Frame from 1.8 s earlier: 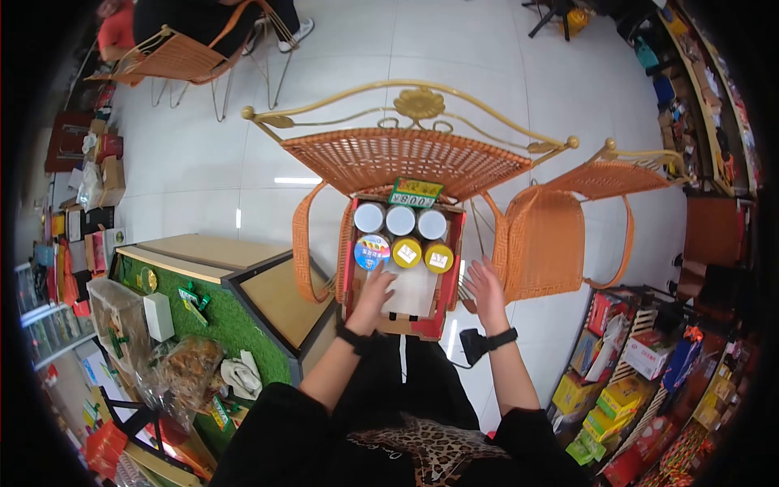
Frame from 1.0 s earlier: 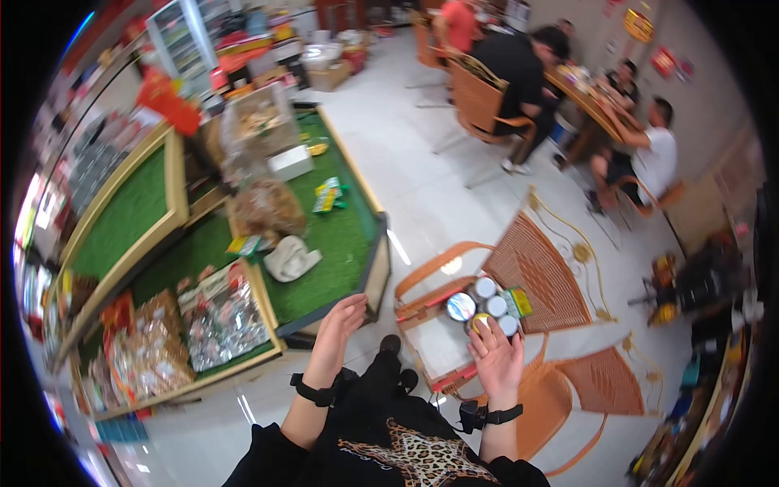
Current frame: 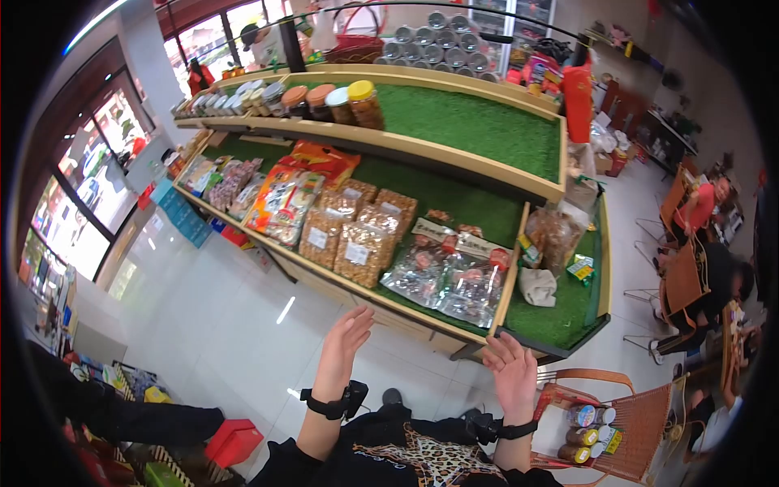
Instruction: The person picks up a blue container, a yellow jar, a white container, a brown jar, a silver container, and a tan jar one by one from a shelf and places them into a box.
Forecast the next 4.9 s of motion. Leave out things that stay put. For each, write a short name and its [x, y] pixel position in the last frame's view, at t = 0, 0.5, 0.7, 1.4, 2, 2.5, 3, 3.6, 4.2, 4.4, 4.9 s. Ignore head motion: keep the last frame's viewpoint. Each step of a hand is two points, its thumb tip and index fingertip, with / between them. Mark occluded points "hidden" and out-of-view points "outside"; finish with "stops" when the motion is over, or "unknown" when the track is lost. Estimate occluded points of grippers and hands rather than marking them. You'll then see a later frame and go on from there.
yellow-lidded jar: [365, 105] [365, 105] [365, 105] [365, 105] [365, 105] [368, 103] [367, 105] [412, 197] [482, 400] [485, 454] [554, 461]
left hand: [348, 323]/[364, 309] [281, 312]/[296, 302] [270, 275]/[282, 268] [309, 192]/[320, 194] [315, 117]/[330, 118] [346, 108]/[352, 95] [338, 121]/[350, 98] [362, 200]/[398, 175] [438, 383]/[489, 372] [455, 436]/[500, 434] [545, 441]/[571, 443]
right hand: [528, 350]/[502, 335] [444, 298]/[428, 287] [416, 242]/[401, 238] [422, 187]/[410, 189] [367, 124]/[370, 125] [355, 104]/[375, 97] [347, 109]/[376, 101] [380, 189]/[425, 196] [441, 408]/[490, 425] [447, 464]/[487, 479] [536, 466]/[555, 481]

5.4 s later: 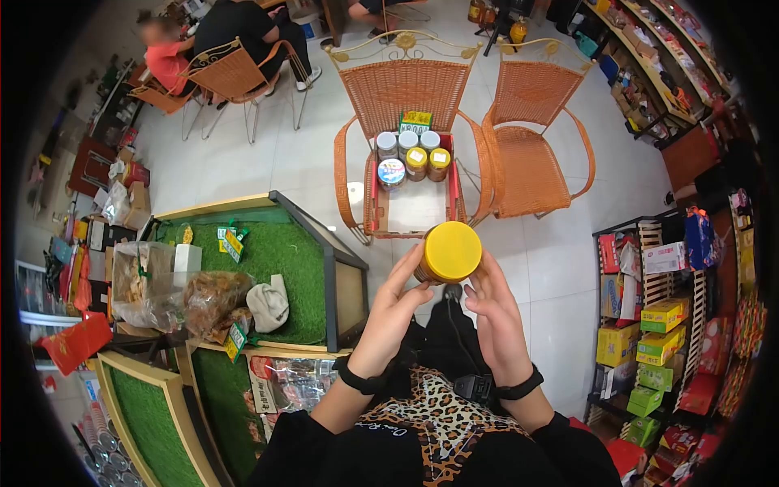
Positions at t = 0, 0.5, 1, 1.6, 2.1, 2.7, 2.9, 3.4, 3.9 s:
yellow-lidded jar: [448, 253] [439, 194] [442, 188] stops
left hand: [425, 295]/[424, 244] [433, 198]/[425, 186] [440, 183]/[434, 179] [388, 182]/[379, 183] [316, 295]/[307, 289] outside outside outside outside
right hand: [468, 302]/[480, 248] [453, 185]/[454, 177] [450, 179]/[451, 177] [440, 140]/[439, 145] [351, 182]/[344, 166] [316, 451]/[287, 426] outside/[303, 474] outside outside

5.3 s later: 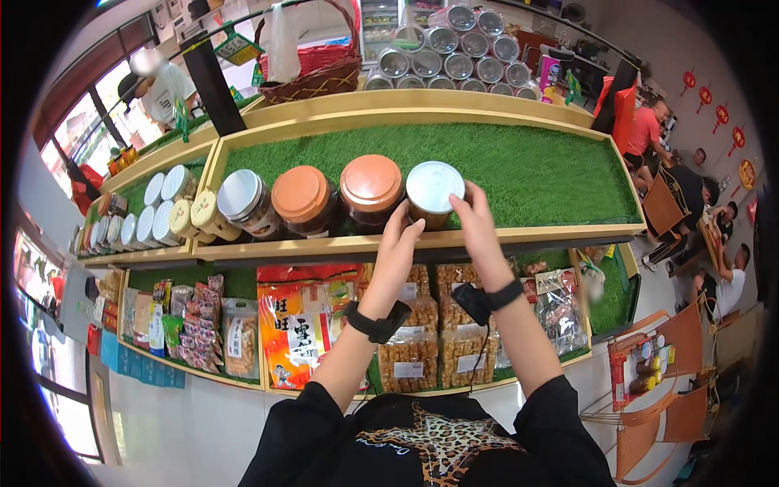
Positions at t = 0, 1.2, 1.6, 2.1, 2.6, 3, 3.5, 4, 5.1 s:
white-lidded jar: [435, 194] [513, 283] [591, 357] [660, 422] [671, 433] [695, 394] [695, 361] [702, 356] [648, 368]
left hand: [423, 221]/[411, 200] [492, 337]/[483, 271] [571, 394]/[576, 339] [644, 448]/[656, 406] [661, 446]/[671, 417] [688, 402]/[695, 378] [692, 367]/[692, 349] [701, 357]/[698, 347] [647, 368]/[640, 364]
right hand: [453, 194]/[462, 181] [523, 309]/[541, 279] [594, 378]/[605, 360] [658, 438]/[665, 427] [667, 444]/[670, 441] [692, 403]/[694, 403] [694, 369]/[695, 369] [701, 364]/[701, 364] [648, 369]/[644, 375]

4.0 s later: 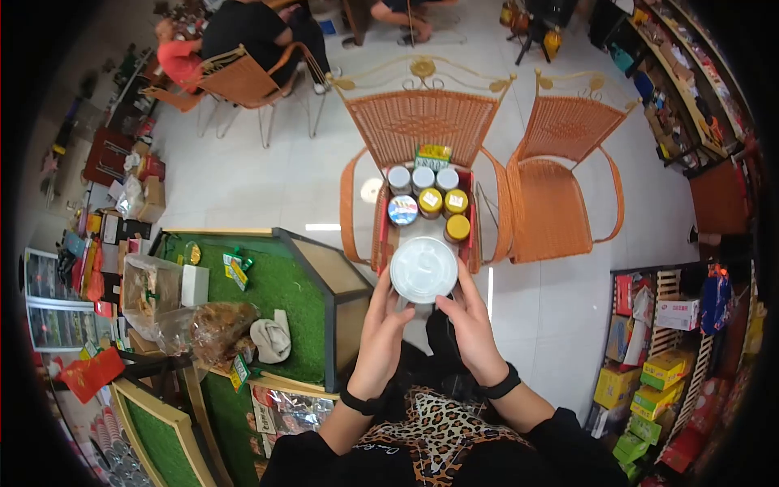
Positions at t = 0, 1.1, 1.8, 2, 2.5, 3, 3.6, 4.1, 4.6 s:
white-lidded jar: [424, 270] [434, 233] [432, 227] stops
left hand: [411, 315]/[393, 265] [426, 235]/[419, 231] [312, 222]/[316, 215] [275, 272]/[279, 256] [314, 452]/[302, 437] outside outside outside outside
right hand: [439, 299]/[452, 254] [427, 239]/[439, 233] [505, 187]/[501, 185] [484, 183]/[470, 181] [386, 301]/[376, 303] [342, 410]/[340, 409] outside outside outside

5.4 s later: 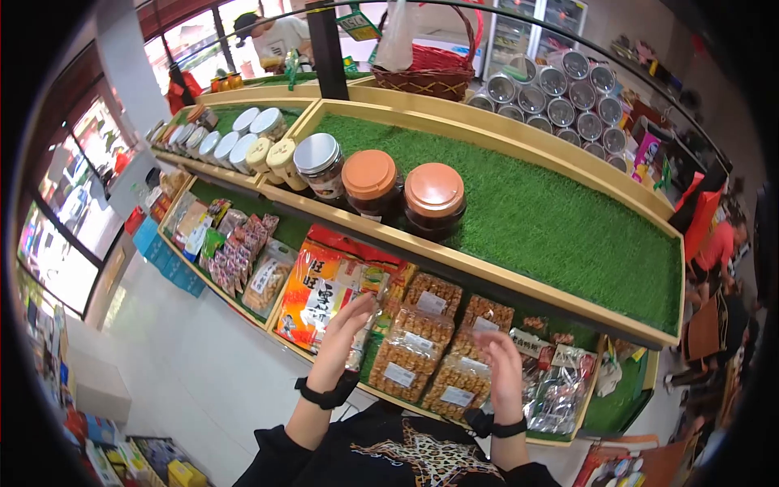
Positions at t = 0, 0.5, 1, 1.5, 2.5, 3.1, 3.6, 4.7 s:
dark jar with orange lid: [433, 200] [435, 197] [438, 196] [480, 229] outside outside outside outside
left hand: [363, 315]/[369, 295] [421, 224]/[402, 178] [427, 223]/[407, 171] [456, 261]/[451, 189] outside outside outside outside
right hand: [492, 345]/[484, 333] [428, 207]/[470, 179] [424, 220]/[461, 177] [456, 261]/[520, 208] outside outside outside outside

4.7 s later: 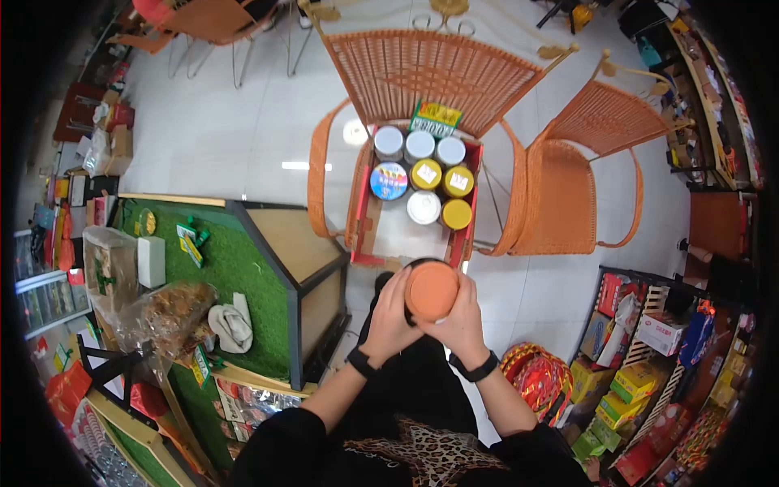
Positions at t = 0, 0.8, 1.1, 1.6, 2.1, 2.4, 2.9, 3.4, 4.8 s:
dark jar with orange lid: [431, 290] [439, 249] [438, 250] [438, 250] hidden hidden hidden hidden hidden
left hand: [427, 316]/[407, 270] [428, 271]/[427, 235] [395, 262]/[385, 239] [254, 392]/[225, 364] outside outside outside outside outside
right hand: [419, 318]/[458, 269] [434, 270]/[458, 238] [449, 275]/[476, 246] [432, 335]/[439, 314] [327, 423]/[315, 415] [301, 476]/[293, 471] outside outside outside

